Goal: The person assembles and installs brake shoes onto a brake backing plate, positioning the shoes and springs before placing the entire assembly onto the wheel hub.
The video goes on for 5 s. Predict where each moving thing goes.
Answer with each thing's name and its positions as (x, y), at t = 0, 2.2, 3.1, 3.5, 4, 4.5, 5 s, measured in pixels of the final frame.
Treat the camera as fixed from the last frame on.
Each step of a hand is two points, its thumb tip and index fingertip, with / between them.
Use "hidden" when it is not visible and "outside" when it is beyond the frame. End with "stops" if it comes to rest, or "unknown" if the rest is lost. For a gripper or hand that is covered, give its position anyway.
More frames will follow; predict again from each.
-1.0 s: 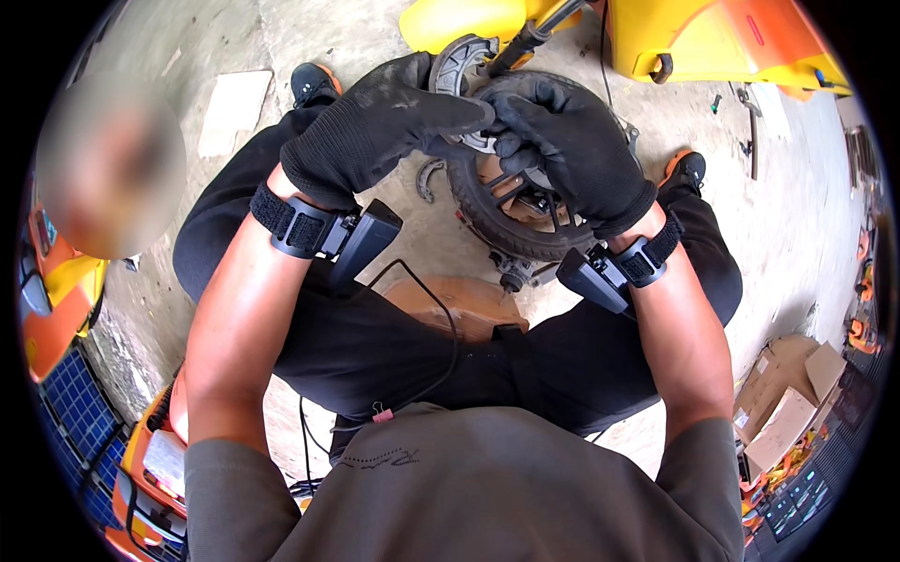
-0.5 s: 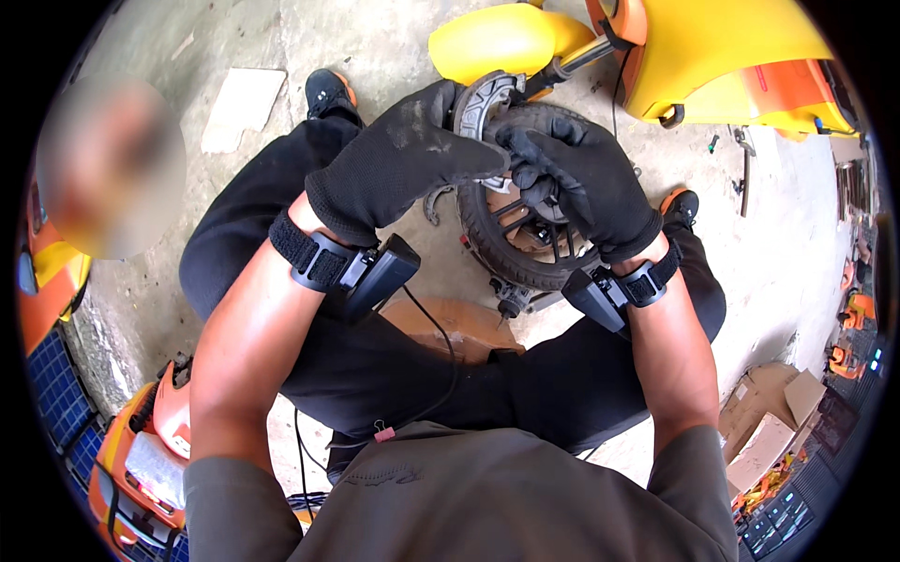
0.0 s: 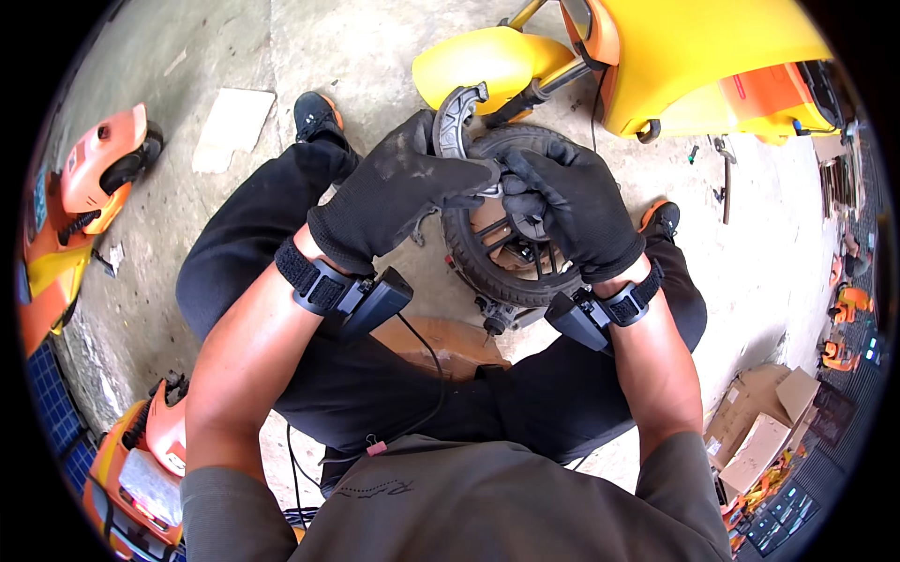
silver curved brake shoe: (449, 133) (475, 81) (556, 151) (553, 161) stops
curved brake shoe with rusty lining: (416, 232) hidden (666, 219) (674, 213) (667, 212) stops
left hand: (478, 186)/(491, 150) (469, 173)/(527, 138) (579, 206)/(581, 161) (579, 217)/(578, 163) (580, 217)/(578, 161) (571, 213)/(572, 161) (579, 214)/(576, 159)
right hand: (520, 153)/(502, 152) (502, 263)/(490, 230) (649, 244)/(629, 224) (650, 229)/(628, 212) (642, 225)/(626, 220) (634, 227)/(623, 224) (636, 229)/(623, 225)

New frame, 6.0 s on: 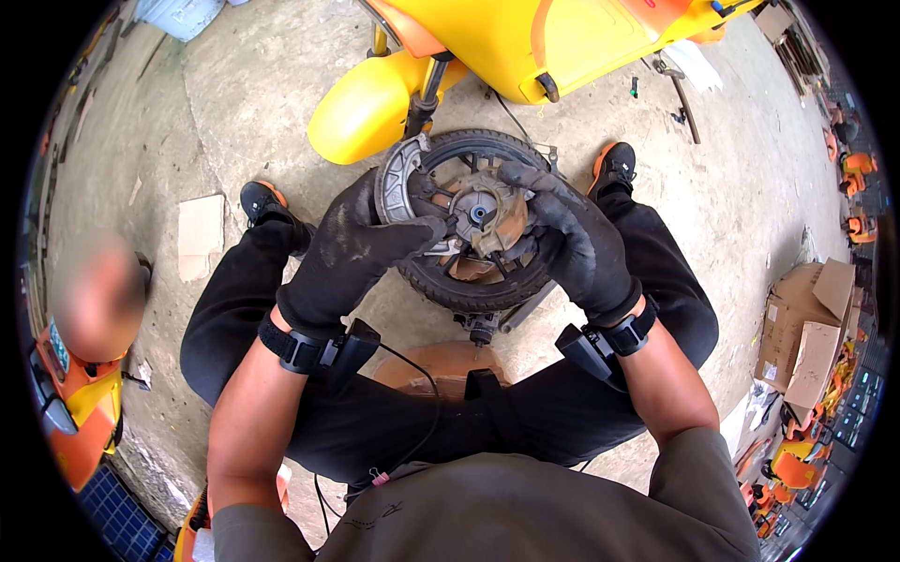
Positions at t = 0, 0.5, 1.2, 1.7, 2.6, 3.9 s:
silver curved brake shoe: (392, 191) (392, 189) (414, 215) (433, 237) (443, 242) (447, 242)
curved brake shoe with rusty lining: (509, 211) (505, 204) (531, 206) (513, 225) stops
left hand: (429, 232)/(430, 177) (426, 230)/(428, 176) (445, 248)/(454, 190) (461, 262)/(473, 220) (461, 250)/(469, 226) (462, 249)/(473, 228)
right hand: (533, 207)/(511, 172) (510, 230)/(502, 178) (528, 230)/(512, 187) (504, 224)/(481, 202) (494, 241)/(488, 203) (495, 264)/(484, 242)

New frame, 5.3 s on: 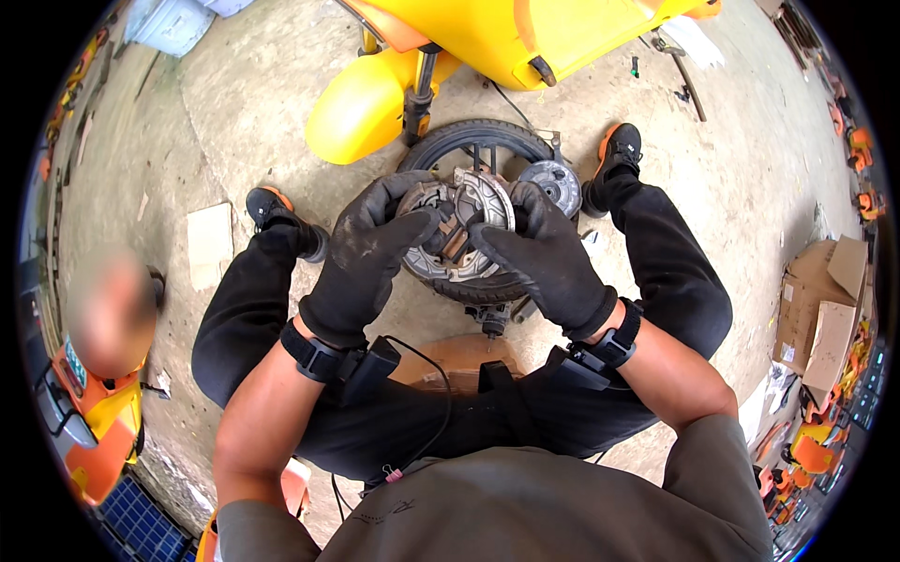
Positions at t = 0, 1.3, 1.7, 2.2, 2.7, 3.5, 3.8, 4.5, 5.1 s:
silver curved brake shoe: (416, 232) (410, 246) (412, 242) (409, 235) (413, 241) (417, 246) (418, 246) (420, 244) (425, 251)
curved brake shoe with rusty lining: (498, 215) (479, 209) (479, 210) (480, 205) (483, 221) (491, 226) (493, 223) (494, 222) (502, 232)
left hand: (428, 214)/(438, 190) (420, 221)/(437, 194) (426, 232)/(440, 199) (423, 228)/(434, 196) (420, 218)/(436, 197) (432, 230)/(441, 187) (428, 228)/(441, 192) (415, 249)/(425, 176) (426, 259)/(433, 191)
right hand: (483, 230)/(477, 192) (479, 238)/(478, 203) (475, 241)/(475, 207) (484, 230)/(481, 199) (482, 235)/(476, 214) (484, 231)/(473, 231) (491, 224)/(479, 227) (490, 225)/(474, 218) (485, 252)/(465, 228)

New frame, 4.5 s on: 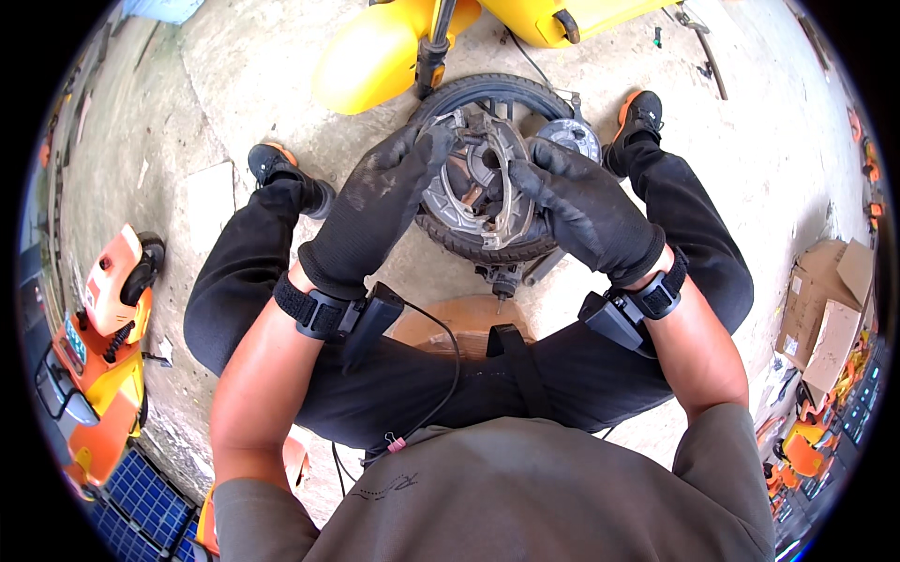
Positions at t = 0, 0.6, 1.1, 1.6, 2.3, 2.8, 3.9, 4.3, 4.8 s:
silver curved brake shoe: (435, 191) (439, 199) (446, 159) (445, 161) (448, 157) (451, 154) (456, 144) (447, 141) (445, 142)
curved brake shoe with rusty lining: (516, 171) (524, 183) (537, 164) (533, 166) (542, 164) (545, 158) (554, 142) (538, 137) (529, 135)
left hand: (428, 198)/(443, 117) (440, 208)/(450, 135) (467, 209)/(479, 153) (472, 211)/(482, 152) (471, 205)/(476, 143) (477, 197)/(478, 150) (472, 188)/(469, 144) (475, 185)/(461, 146) (478, 187)/(455, 155)
right hand: (513, 174)/(494, 167) (506, 202)/(484, 176) (515, 184)/(493, 174) (521, 210)/(496, 167) (516, 175)/(497, 155) (523, 172)/(505, 152) (532, 153)/(518, 123) (532, 162)/(523, 136) (513, 172)/(518, 147)

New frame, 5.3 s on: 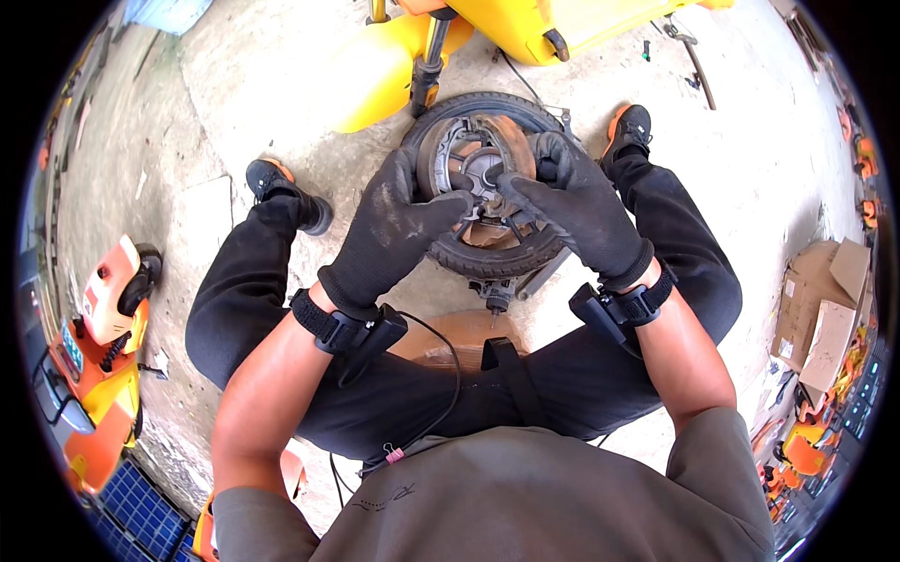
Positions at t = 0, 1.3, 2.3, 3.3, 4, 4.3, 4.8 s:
silver curved brake shoe: (433, 163) (443, 170) (447, 178) stops
left hand: (465, 193)/(451, 177) (473, 208)/(456, 178) (469, 220)/(458, 166) (468, 212)/(459, 156) (470, 214)/(460, 149) stops
right hand: (507, 180)/(508, 169) (513, 187)/(496, 178) (516, 199)/(501, 172) (523, 202)/(499, 158) (523, 193)/(511, 159) stops

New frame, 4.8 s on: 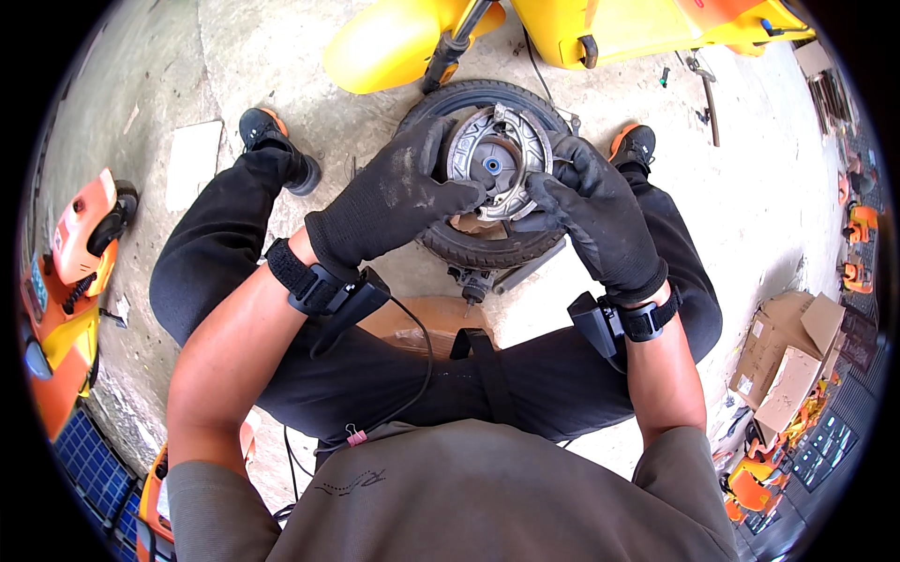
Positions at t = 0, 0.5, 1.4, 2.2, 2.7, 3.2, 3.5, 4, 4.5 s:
left hand: (482, 191)/(480, 125) (483, 190)/(480, 129) (479, 203)/(478, 135) (467, 173)/(485, 144) (475, 161)/(480, 140) (456, 184)/(477, 144) (439, 188)/(464, 152) (425, 185)/(460, 148) (427, 195)/(476, 156)

